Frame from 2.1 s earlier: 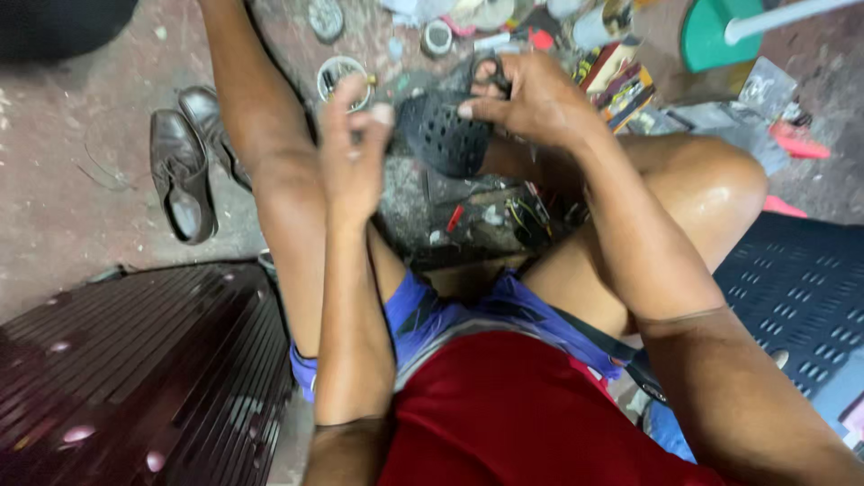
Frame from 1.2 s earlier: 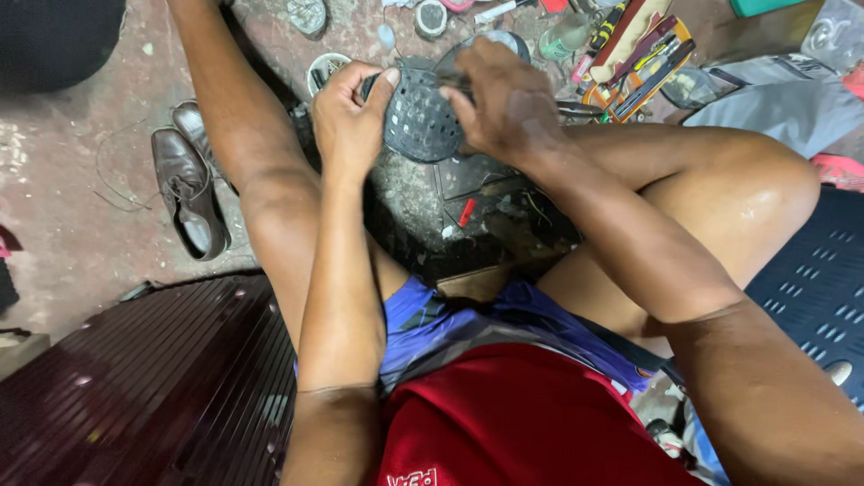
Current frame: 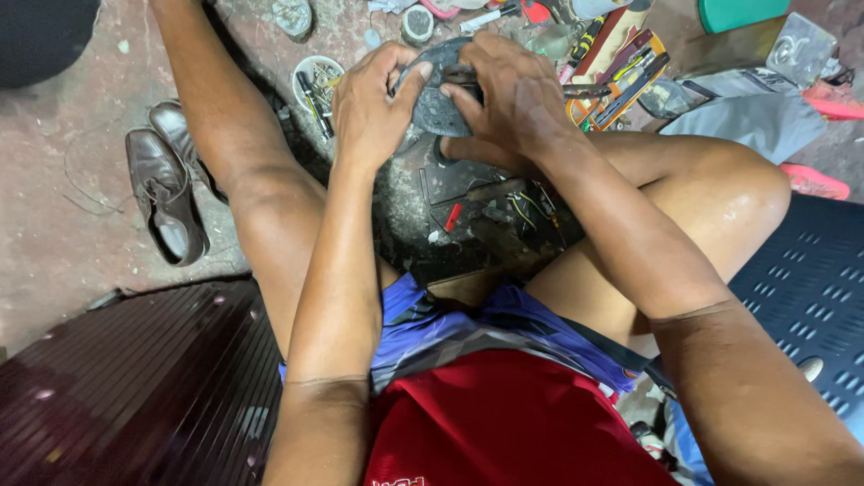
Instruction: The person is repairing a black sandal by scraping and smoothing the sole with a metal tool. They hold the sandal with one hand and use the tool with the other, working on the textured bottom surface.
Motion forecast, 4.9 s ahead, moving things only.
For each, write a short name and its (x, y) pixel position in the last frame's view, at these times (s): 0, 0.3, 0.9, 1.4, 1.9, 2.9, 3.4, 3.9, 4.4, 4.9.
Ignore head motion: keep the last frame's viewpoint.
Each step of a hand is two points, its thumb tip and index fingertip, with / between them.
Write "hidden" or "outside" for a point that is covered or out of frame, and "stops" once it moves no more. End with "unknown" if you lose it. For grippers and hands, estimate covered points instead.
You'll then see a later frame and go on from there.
black perforated sandal piece: (445, 86) (438, 87) (439, 88) (434, 94) (435, 101) (444, 102) (448, 99) (447, 106) (442, 101) (441, 100)
long metal scraping tool: (529, 84) (526, 91) (525, 93) (520, 92) (526, 97) (532, 114) (542, 97) (539, 105) (527, 103) (530, 104)
left hand: (419, 69)/(410, 69) (415, 67)/(407, 68) (415, 77)/(412, 76) (417, 78)/(414, 78) (415, 75)/(415, 74) (420, 81)/(417, 80) stops
right hand: (450, 98)/(465, 67) (444, 126)/(460, 93) (443, 130)/(459, 95) (446, 136)/(466, 96) (452, 117)/(465, 89) (457, 111)/(468, 88) (464, 107)/(477, 84) (456, 110)/(466, 85) (450, 108)/(461, 85) (454, 123)/(465, 105)

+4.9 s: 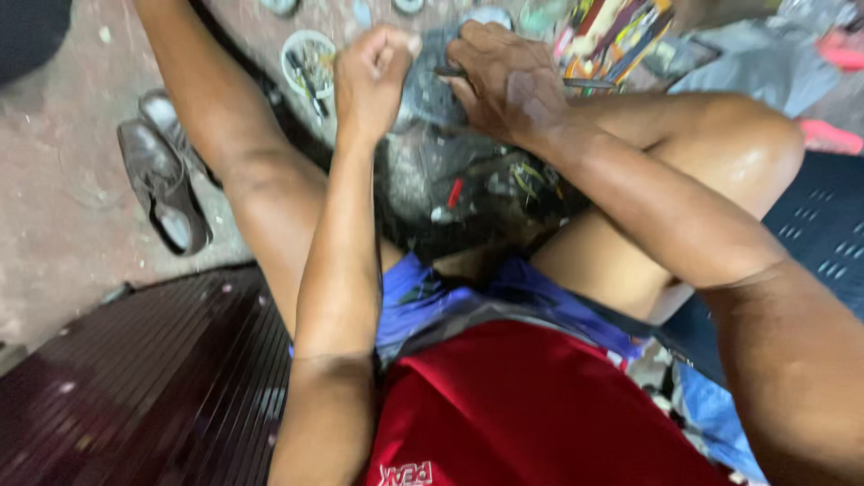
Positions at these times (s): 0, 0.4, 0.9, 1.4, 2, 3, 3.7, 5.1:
black perforated sandal piece: (435, 78) (443, 89) (451, 66) (445, 66) (436, 66) (441, 65) (446, 59) (434, 54)
long metal scraping tool: (527, 77) (525, 102) (520, 109) (507, 116) (502, 114) (503, 114) (509, 112) (516, 108)
left hand: (412, 61)/(414, 63) (427, 54)/(411, 62) (412, 49)/(396, 70) (403, 52)/(396, 79) (402, 52)/(396, 76) (399, 53)/(394, 77) (399, 58)/(394, 83) (386, 45)/(382, 59)
right hand: (450, 101)/(460, 81) (455, 90)/(464, 65) (462, 88)/(470, 64) (452, 101)/(456, 87) (448, 94)/(455, 80) (450, 98)/(456, 77) (444, 97)/(455, 75) (452, 95)/(467, 87)

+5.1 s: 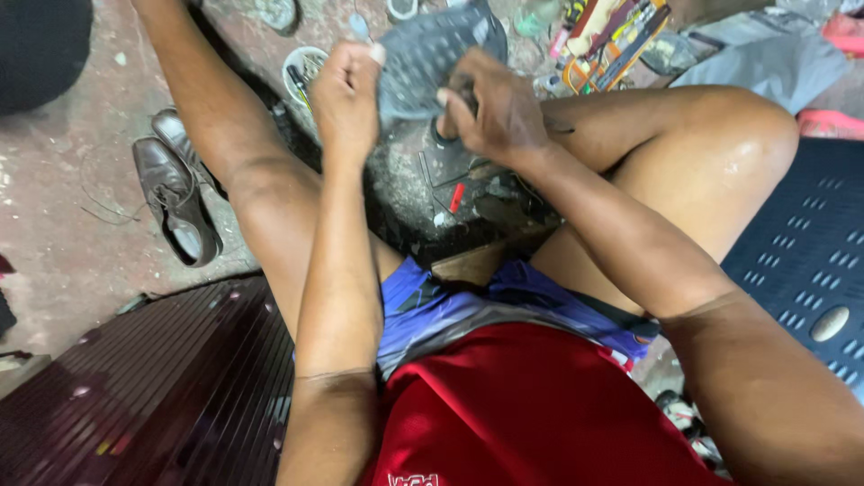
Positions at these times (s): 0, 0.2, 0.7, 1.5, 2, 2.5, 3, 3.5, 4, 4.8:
black perforated sandal piece: (427, 61) (423, 51) (413, 54) (419, 58) (419, 59) (422, 74) (421, 77) (423, 89) (424, 70) (414, 81)
long metal scraping tool: (508, 111) (507, 101) (498, 80) (498, 91) (501, 86) (501, 97) (503, 87) (501, 103) (501, 109) (480, 107)
left hand: (379, 54)/(376, 68) (377, 50)/(364, 57) (384, 48)/(371, 53) (389, 53)/(381, 72) (393, 54)/(383, 75) (392, 56)/(389, 80) (395, 56)/(388, 77) (397, 63)/(391, 82) (395, 58)/(387, 81) (387, 63)/(390, 82)
right hand: (444, 101)/(459, 92) (444, 88)/(461, 75) (430, 71)/(440, 45) (431, 87)/(445, 58) (432, 103)/(438, 68) (435, 101)/(444, 75) (435, 99)/(441, 67) (436, 101)/(443, 67) (432, 116)/(439, 80) (416, 101)/(423, 66)

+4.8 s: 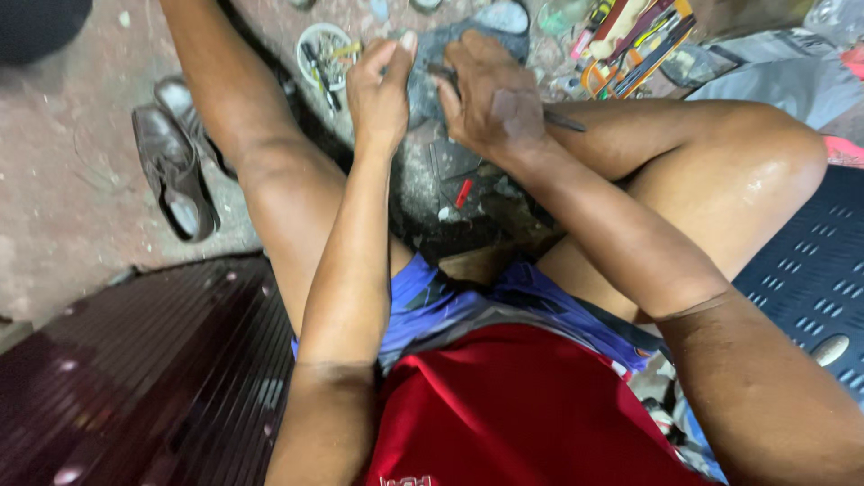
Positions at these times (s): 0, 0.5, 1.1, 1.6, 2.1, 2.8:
black perforated sandal piece: (435, 68) (439, 68) (439, 64) (438, 76) (432, 99) (421, 109)
long metal scraping tool: (505, 99) (511, 103) (515, 102) (511, 101) (510, 95) (475, 90)
left hand: (409, 47)/(410, 67) (413, 50)/(411, 73) (407, 57)/(405, 78) (408, 65)/(413, 73) (411, 94)/(400, 77) (417, 99)/(402, 88)
right hand: (439, 88)/(450, 52) (447, 83)/(466, 47) (449, 91)/(466, 64) (447, 84)/(459, 60) (448, 69)/(461, 43) (438, 70)/(452, 52)

